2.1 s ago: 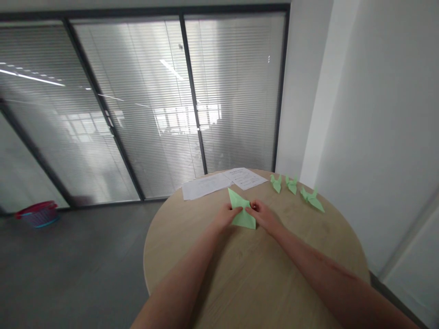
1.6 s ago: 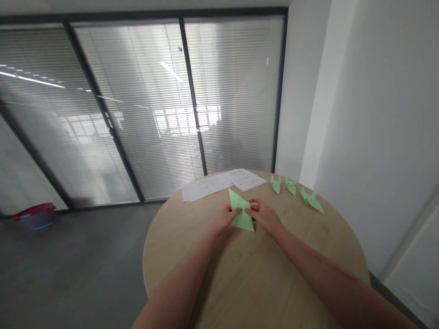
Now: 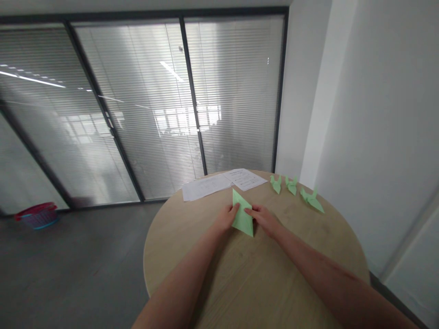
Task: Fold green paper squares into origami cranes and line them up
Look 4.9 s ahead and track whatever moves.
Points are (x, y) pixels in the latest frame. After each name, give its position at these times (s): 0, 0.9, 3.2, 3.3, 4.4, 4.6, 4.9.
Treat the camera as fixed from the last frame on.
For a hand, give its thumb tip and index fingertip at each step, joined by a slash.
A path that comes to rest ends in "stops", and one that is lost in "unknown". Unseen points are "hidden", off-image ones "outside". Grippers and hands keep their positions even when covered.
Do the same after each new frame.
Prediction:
partly folded green origami paper: (243, 213) (244, 216) (246, 209) (246, 209) (247, 201) stops
left hand: (241, 204)/(240, 211) (237, 208)/(238, 206) (244, 215)/(246, 213) (243, 212)/(243, 207) (244, 213)/(241, 215) (245, 218)/(241, 222) (239, 210)/(237, 208)

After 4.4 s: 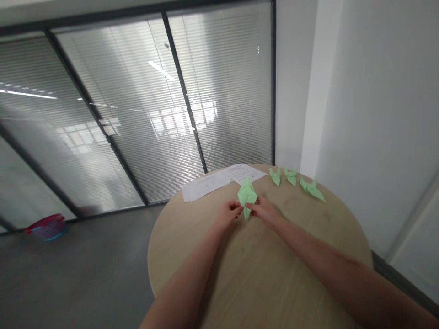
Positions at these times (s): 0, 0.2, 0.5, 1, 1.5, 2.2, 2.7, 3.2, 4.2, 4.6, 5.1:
partly folded green origami paper: (247, 196) (247, 195) (247, 195) (242, 202) stops
left hand: (244, 208)/(242, 211) (246, 213)/(242, 217) (239, 206)/(237, 204) (236, 201)/(237, 197) (238, 204)/(241, 206) (241, 201)/(237, 203) (237, 200)/(237, 207) (237, 200)/(237, 202) (234, 201)/(233, 203) (236, 201)/(237, 198) (240, 203)/(237, 196)
right hand: (245, 205)/(244, 200) (245, 204)/(245, 200) (245, 203)/(245, 201) (240, 209)/(241, 209) (240, 208)/(239, 208) (244, 200)/(242, 206) (247, 202)/(244, 207) (249, 201)/(244, 206) (248, 198)/(245, 195) (242, 208)/(243, 194) (246, 201)/(246, 192)

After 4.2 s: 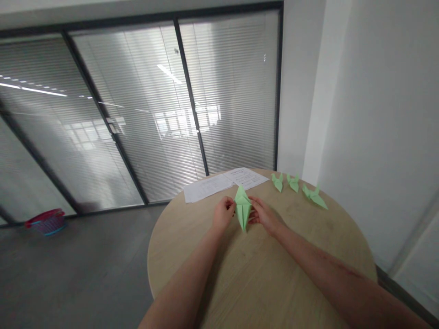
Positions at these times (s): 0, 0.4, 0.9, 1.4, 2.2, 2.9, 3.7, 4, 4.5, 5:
partly folded green origami paper: (243, 207) (243, 205) (244, 203) (244, 203) (246, 205) (245, 206) (248, 207) (247, 212) (244, 212) (243, 222)
left hand: (235, 205)/(235, 206) (238, 205)/(238, 202) (242, 207)/(240, 199) (242, 209)/(239, 198) (239, 216)/(239, 198) (241, 211)/(240, 200) (238, 200)/(245, 204) (243, 204)/(241, 200) (241, 202)/(238, 196) (235, 199)/(235, 205)
right hand: (250, 202)/(247, 199) (244, 212)/(245, 198) (248, 205)/(248, 196) (250, 201)/(247, 198) (254, 203)/(251, 196) (250, 204)/(252, 202) (249, 205)/(248, 203) (249, 203)/(246, 204) (246, 208)/(243, 203) (242, 217)/(240, 218)

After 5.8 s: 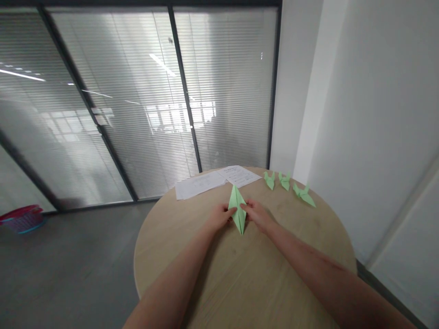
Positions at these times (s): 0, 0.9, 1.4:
left hand: (238, 208)/(235, 217) (233, 206)/(229, 207) (236, 205)/(236, 206)

